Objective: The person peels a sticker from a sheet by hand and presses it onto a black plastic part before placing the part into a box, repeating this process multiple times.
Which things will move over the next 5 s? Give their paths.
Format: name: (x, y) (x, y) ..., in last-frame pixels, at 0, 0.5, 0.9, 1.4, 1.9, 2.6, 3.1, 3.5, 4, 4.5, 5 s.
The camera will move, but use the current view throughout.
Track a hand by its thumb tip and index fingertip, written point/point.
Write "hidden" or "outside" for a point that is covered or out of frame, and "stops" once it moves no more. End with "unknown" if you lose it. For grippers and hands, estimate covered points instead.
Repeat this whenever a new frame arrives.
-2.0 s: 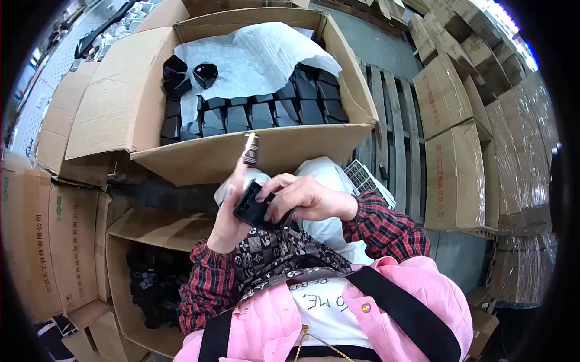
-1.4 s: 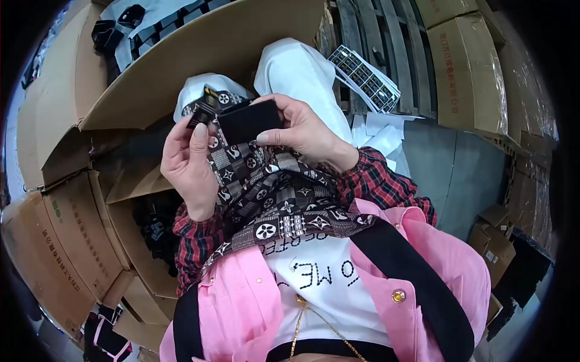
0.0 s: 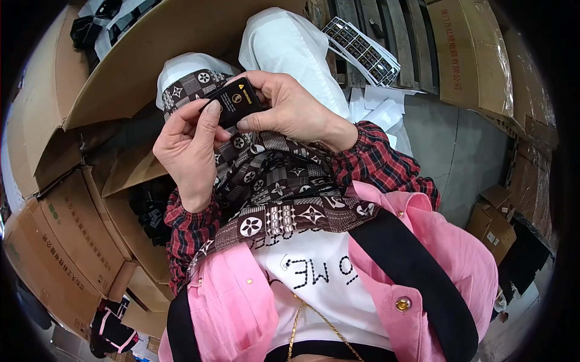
black plastic part: (235, 102) (233, 102) (226, 101) (235, 119) (211, 138) hidden hidden hidden hidden hidden hidden
black warning sticker: (234, 101) (233, 103) (232, 104) (236, 118) (212, 136) hidden hidden hidden hidden hidden hidden
black warning sticker: hidden hidden hidden hidden hidden hidden hidden hidden hidden (268, 74) (231, 43)
sheet of black stickers: (360, 52) (360, 52) (360, 52) (360, 52) (360, 52) (360, 52) (358, 45) (383, 33) (233, 75) (234, 111) (240, 100)

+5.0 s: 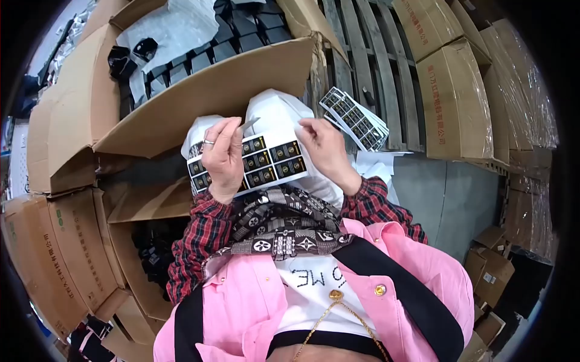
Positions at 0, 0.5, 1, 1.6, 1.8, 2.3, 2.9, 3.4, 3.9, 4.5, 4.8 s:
black plastic part: (145, 49) (145, 49) (146, 48) (174, 134) (210, 158) (226, 160) (225, 159) (220, 148) (231, 177) hidden hidden
black warning sticker: (248, 124) (204, 128) (91, 98) (139, 120) (182, 157) (225, 159) (224, 158) (225, 156) (230, 176) hidden hidden
sheet of black stickers: (249, 165) (228, 154) (228, 154) (228, 154) (228, 154) (228, 154) (228, 154) (228, 154) (228, 154) (231, 154) (224, 154)
left hand: (241, 130)/(239, 120) (199, 130)/(204, 124) (106, 111)/(91, 106) (156, 143)/(141, 123) (173, 165)/(172, 157) (210, 163)/(211, 157) (212, 161)/(213, 157) (217, 161)/(212, 161) (212, 183)/(214, 174) (247, 163)/(245, 153) (265, 149)/(264, 141)
right hand: (299, 131)/(303, 122) (208, 127)/(201, 116) (146, 71)/(144, 66) (179, 147)/(172, 115) (218, 175)/(210, 146) (229, 179)/(220, 153) (228, 178)/(219, 152) (228, 165)/(226, 152) (225, 176)/(223, 162) (283, 152)/(270, 153) (272, 147)/(265, 151)

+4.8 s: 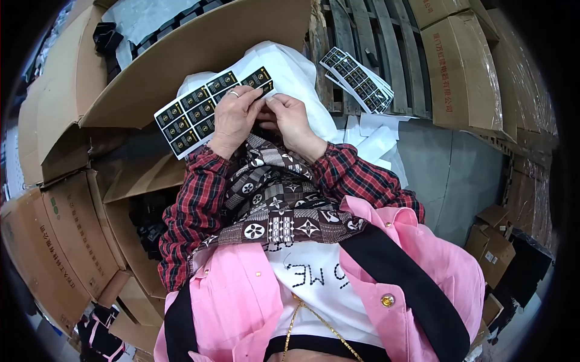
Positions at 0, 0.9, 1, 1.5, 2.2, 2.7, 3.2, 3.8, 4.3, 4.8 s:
black plastic part: (105, 34) (105, 34) (105, 34) (105, 34) (210, 103) (235, 114) (232, 114) (234, 115) (237, 100) (249, 117)
black warning sticker: (263, 90) (215, 102) (190, 106) (106, 114) (105, 90) (192, 110) (214, 101) (214, 101) (212, 97) (217, 118)
sheet of black stickers: (216, 110) (207, 121) stops
left hand: (261, 100)/(260, 92) (186, 120)/(179, 96) (171, 113)/(177, 99) (118, 126)/(103, 117) (122, 110)/(120, 87) (178, 117)/(180, 108) (201, 104)/(203, 100) (201, 103)/(203, 100) (207, 104)/(206, 105) (191, 132)/(195, 117)
right hand: (268, 98)/(260, 103) (229, 91)/(225, 94) (201, 99)/(196, 100) (109, 42)/(98, 44) (181, 60)/(166, 44) (212, 123)/(205, 94) (219, 124)/(207, 96) (219, 125)/(206, 98) (217, 104)/(212, 93) (210, 115)/(208, 111)

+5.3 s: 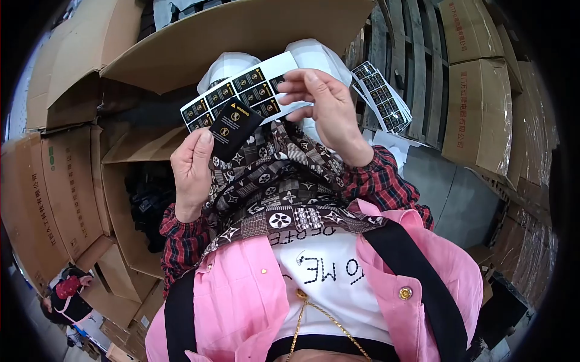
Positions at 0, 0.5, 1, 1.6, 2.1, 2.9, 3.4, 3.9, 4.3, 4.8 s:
black plastic part: hidden hidden hidden hidden hidden hidden hidden outside outside (230, 77)
black warning sticker: hidden (286, 82) (281, 78) (292, 82) (300, 81) (213, 46) (180, 59) (175, 55) (177, 45) (203, 11)
sheet of black stickers: (243, 98) (247, 103) (237, 102) (248, 103) (253, 101) (254, 87) stops
white foam sheet: (177, 7) (177, 7) (177, 7) (177, 7) (177, 7) (177, 7) outside outside outside outside
left hand: (207, 133)/(220, 130) (173, 132)/(174, 126) (278, 93)/(277, 80) (285, 88)/(283, 83) (292, 85)/(291, 81) (214, 53)/(212, 46) (190, 84)/(177, 65) (186, 77)/(172, 61) (189, 68)/(176, 52) (181, 30)/(200, 16)
right hand: (309, 73)/(287, 75) (300, 113)/(289, 107) (292, 88)/(285, 89) (299, 100)/(291, 92) (304, 103)/(301, 89) outside outside unknown

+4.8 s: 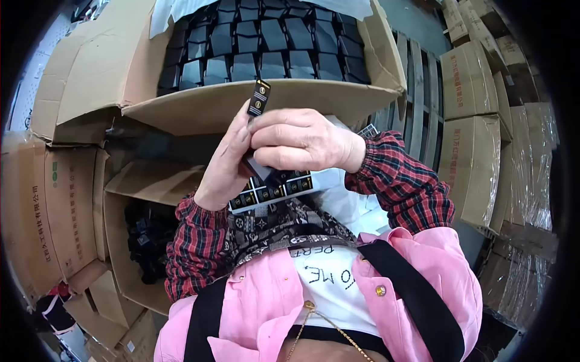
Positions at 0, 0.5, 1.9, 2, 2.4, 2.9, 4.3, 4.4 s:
black plastic part: (267, 163) (286, 175) (291, 170) stops
black warning sticker: (259, 99) (271, 143) (309, 176) (311, 179) (311, 179) (311, 178) (313, 184) (312, 183)
left hand: (240, 123)/(251, 97) (276, 177)/(258, 147) unknown
right hand: (273, 150)/(260, 144) (307, 196)/(302, 167) (306, 197)/(301, 167) (306, 197)/(304, 167) (306, 197)/(303, 167) (306, 197)/(302, 169) (314, 203)/(308, 169) (313, 203)/(308, 169)

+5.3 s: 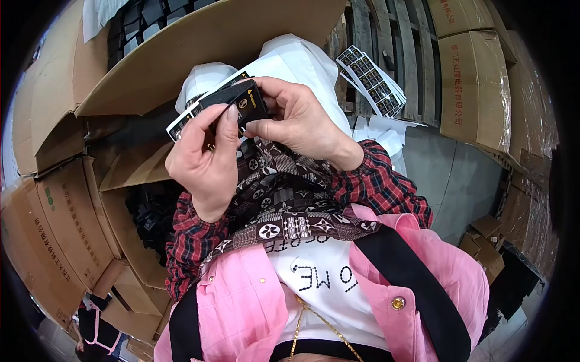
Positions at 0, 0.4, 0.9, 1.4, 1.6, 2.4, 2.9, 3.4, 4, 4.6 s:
black plastic part: (236, 106) (234, 106) (239, 107) (239, 106) (239, 106) (244, 91) (243, 136) (242, 154) hidden hidden
black warning sticker: (243, 105) (242, 110) (239, 109) (239, 108) (239, 107) (245, 116) (244, 133) (240, 153) hidden hidden
sheet of black stickers: (234, 98) (234, 98) (234, 98) (234, 98) (234, 98) (234, 98) (234, 98) (234, 98) (234, 98) (287, 105)
right hand: (248, 130)/(232, 93) (247, 131)/(230, 94) (253, 133)/(233, 92) (252, 132)/(232, 92) (252, 132)/(232, 92) (260, 124)/(252, 95) (270, 103)/(246, 106) (239, 135)/(233, 122) outside outside

